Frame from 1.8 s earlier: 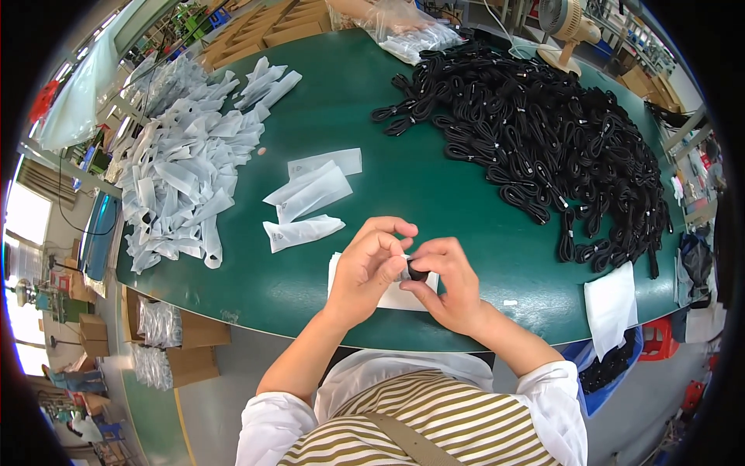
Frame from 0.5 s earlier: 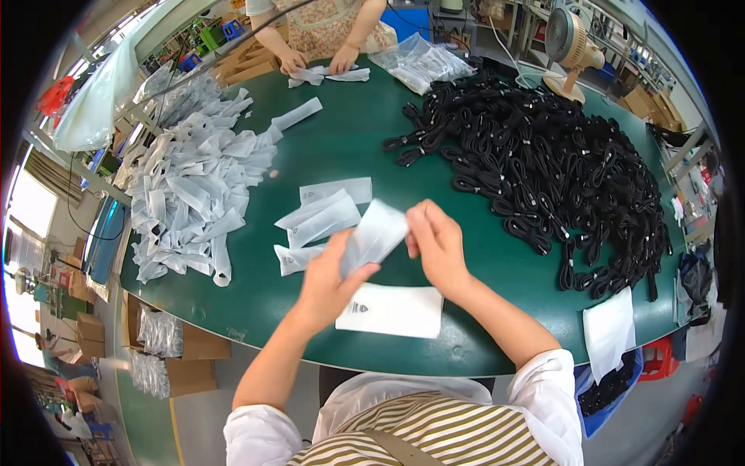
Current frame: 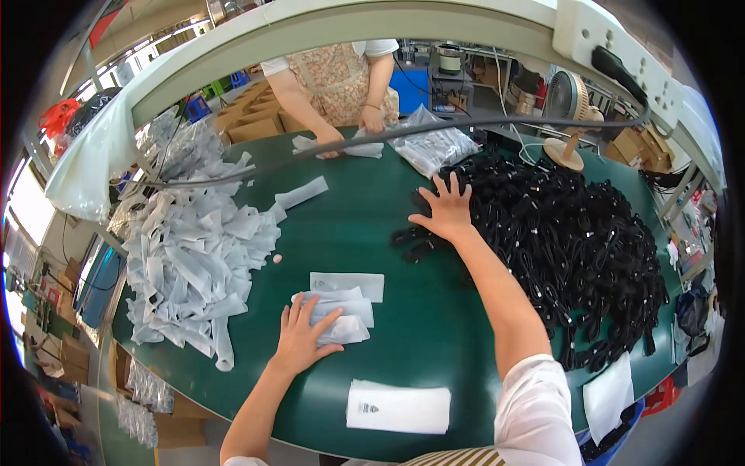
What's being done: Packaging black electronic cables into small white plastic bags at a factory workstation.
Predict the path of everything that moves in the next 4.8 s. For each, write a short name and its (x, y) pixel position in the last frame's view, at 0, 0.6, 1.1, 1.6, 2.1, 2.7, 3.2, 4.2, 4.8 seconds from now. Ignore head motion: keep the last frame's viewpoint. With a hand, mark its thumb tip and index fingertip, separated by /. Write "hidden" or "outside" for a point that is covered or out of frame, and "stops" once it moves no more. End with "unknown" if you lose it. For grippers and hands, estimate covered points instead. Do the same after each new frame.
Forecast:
coiled black cable: hidden hidden hidden (477, 394) (466, 412) (365, 361) hidden hidden hidden
small white plastic bag: hidden hidden hidden (390, 405) (423, 387) (367, 382) (390, 402) (330, 333) (330, 333)
coiled black cable: hidden hidden hidden hidden hidden hidden hidden (477, 357) (486, 394)
left hand: (339, 348)/(340, 310) (382, 388)/(384, 337) (402, 425)/(412, 386) (435, 404)/(430, 402) (434, 415)/(436, 415) (345, 362)/(354, 367) (388, 363)/(395, 354) (434, 407)/(431, 403) (424, 401)/(422, 401)
right hand: (415, 217)/(425, 191) (441, 296)/(448, 273) (473, 378)/(485, 357) (482, 407)/(483, 391) (458, 419)/(456, 401) (446, 387)/(438, 369) (398, 381)/(401, 371) (474, 372)/(480, 358) (498, 396)/(503, 393)

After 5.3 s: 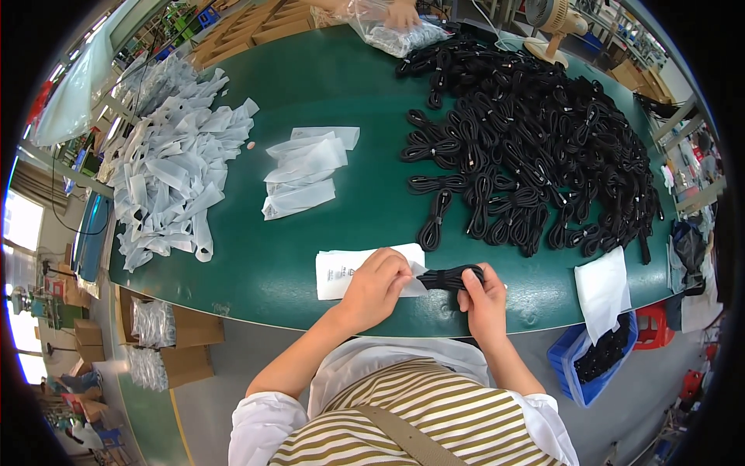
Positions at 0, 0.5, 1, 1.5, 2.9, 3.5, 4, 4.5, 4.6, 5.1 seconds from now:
coiled black cable: (449, 278) (425, 273) (397, 269) (391, 238) hidden hidden hidden hidden hidden hidden
small white plastic bag: (370, 273) (383, 268) (379, 266) (381, 272) (331, 204) (307, 218) stops
coiled black cable: (434, 221) (434, 221) (434, 221) (434, 221) (434, 221) (454, 224) (436, 286) (428, 271) (425, 266) (426, 261)
small white plastic bag: hidden hidden hidden hidden (365, 272) (365, 272) (369, 271) (371, 262) (376, 259) (359, 259)
left hand: (405, 276)/(402, 274) (399, 267)/(391, 263) (392, 250)/(389, 258) (365, 238)/(393, 225) (329, 225)/(328, 196) (415, 280)/(414, 273) (409, 282)/(406, 275) (400, 277)/(397, 272) (392, 273)/(387, 268) (405, 287)/(403, 285)
right hand: (461, 277)/(461, 283) (427, 285)/(428, 270) (402, 282)/(397, 263) (404, 262)/(409, 247) (453, 213)/(449, 203) (456, 244)/(457, 214) (450, 291)/(443, 271) (429, 279)/(425, 264) (427, 276)/(421, 267) (422, 261)/(420, 249)

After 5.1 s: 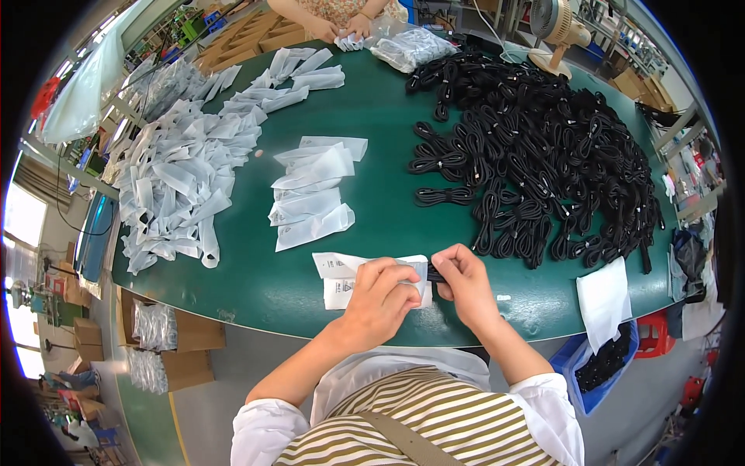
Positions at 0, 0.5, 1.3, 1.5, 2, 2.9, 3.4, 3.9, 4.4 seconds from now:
small white plastic bag: (367, 269) (344, 246) (310, 219) (310, 219) (310, 219) (310, 219) hidden hidden hidden
coiled black cable: hidden hidden (462, 264) (454, 280) (444, 297) hidden hidden hidden hidden
small white plastic bag: hidden (376, 283) (376, 283) (374, 284) (377, 282) (395, 271) (325, 233) (322, 238) (322, 238)
left hand: (411, 297)/(409, 295) (314, 219)/(318, 223) (419, 294)/(418, 285) (414, 291)/(412, 285) (406, 292)/(405, 282) (395, 257)/(394, 253) (323, 231)/(317, 203) (200, 231)/(172, 232) (219, 194)/(191, 193)
right hand: (428, 272)/(426, 260) (434, 265)/(433, 242) (462, 281)/(466, 258) (454, 294)/(458, 273) (451, 305)/(453, 289) (405, 281)/(405, 273) (408, 249)/(405, 250) (463, 246)/(461, 247) (455, 252)/(453, 250)

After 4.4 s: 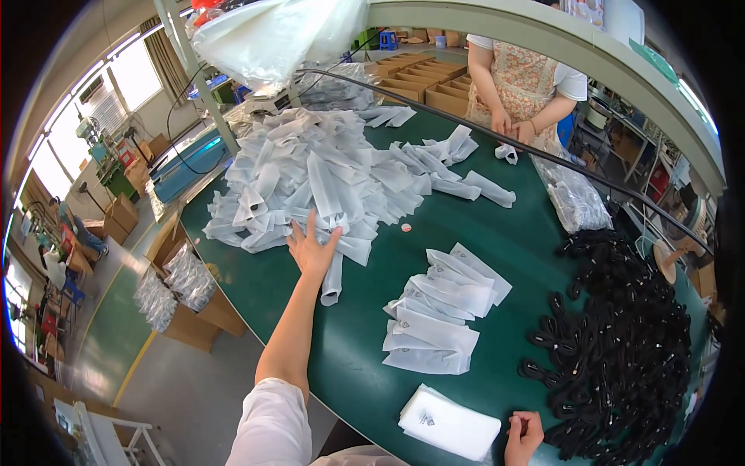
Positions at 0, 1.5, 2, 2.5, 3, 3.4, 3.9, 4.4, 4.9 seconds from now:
coiled black cable: (541, 374) (527, 392) (508, 446) (491, 452) (495, 457) (478, 414) hidden hidden hidden
small white plastic bag: (449, 423) (449, 423) (445, 415) (457, 426) (475, 427) (485, 437) (447, 356) (453, 386) (453, 386)
coiled black cable: hidden hidden hidden hidden hidden hidden (566, 405) (516, 442) (505, 436)
small white plastic bag: hidden hidden hidden hidden hidden outside outside outside (487, 462)
heap of bagged cables: (309, 181) (432, 291) stops
left hand: (339, 233)/(312, 211) (467, 422)/(473, 419) (473, 430)/(472, 429) (475, 443)/(479, 443) (474, 438)/(475, 439) (467, 404)/(464, 409) (448, 332)/(450, 327) (469, 440)/(478, 437) (473, 435)/(473, 432)
right hand: (517, 418)/(516, 415) (524, 401)/(530, 389) (508, 453)/(517, 441) (485, 462)/(485, 453) (479, 456)/(490, 446) (505, 446)/(513, 439) (557, 413)/(568, 400) (537, 420)/(519, 420) (499, 448)/(517, 435)

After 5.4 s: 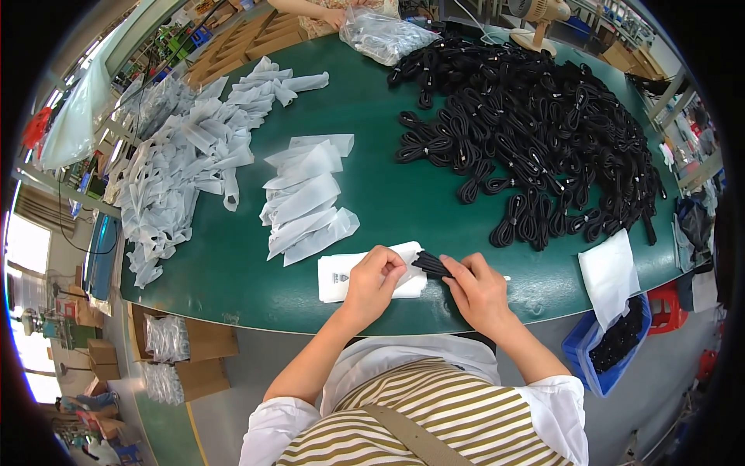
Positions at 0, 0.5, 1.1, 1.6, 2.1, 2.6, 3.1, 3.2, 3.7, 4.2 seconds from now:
coiled black cable: (434, 266) (438, 277) (288, 221) hidden hidden hidden hidden hidden hidden hidden
small white plastic bag: (370, 269) (379, 258) (288, 235) (307, 220) stops
coiled black cable: hidden hidden (480, 180) (486, 204) (447, 281) (438, 288) (472, 257) (474, 256) (441, 288) (439, 269)
small white plastic bag: hidden hidden (368, 272) (368, 272) (369, 272) (371, 267) (375, 267) (374, 267) (375, 267) (392, 270)
left hand: (403, 271)/(398, 267) (409, 282)/(407, 279) (270, 203)/(278, 205) (401, 269)/(398, 256) (401, 271)/(397, 269) (402, 274)/(400, 272) (403, 267)/(400, 264) (403, 268)/(400, 265) (408, 275)/(405, 273) (410, 269)/(402, 266)
right hand: (449, 279)/(447, 259) (439, 280)/(436, 261) (459, 211)/(461, 191) (482, 217)/(492, 211) (472, 295)/(477, 291) (472, 304)/(465, 300) (484, 266)/(486, 248) (488, 270)/(490, 254) (450, 298)/(448, 288) (434, 281)/(436, 253)

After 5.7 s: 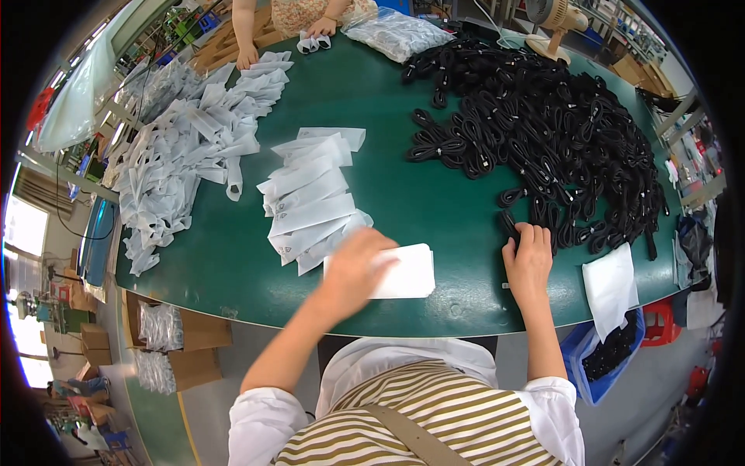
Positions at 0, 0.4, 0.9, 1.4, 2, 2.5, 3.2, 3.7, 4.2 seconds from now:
coiled black cable: (510, 228) (458, 266) (445, 279) (450, 292) hidden hidden hidden hidden hidden
small white plastic bag: (390, 271) (375, 273) (375, 273) (386, 255) (323, 227) (313, 212) (326, 158) (325, 133) (325, 133)
coiled black cable: hidden hidden hidden hidden hidden hidden (447, 184) (462, 229) (446, 266)
left hand: (389, 262)/(388, 244) (413, 276)/(410, 273) (410, 274)/(405, 273) (416, 284)/(416, 282) (295, 207)/(303, 208) (325, 238)/(315, 189) (327, 189)/(327, 148) (378, 217)/(377, 203) (402, 274)/(400, 270)
right hand: (512, 238)/(519, 228) (461, 280)/(462, 260) (453, 295)/(453, 273) (440, 294)/(439, 276) (435, 216)/(435, 195) (443, 169)/(438, 142) (458, 195)/(457, 174) (461, 238)/(462, 212) (456, 276)/(454, 248)

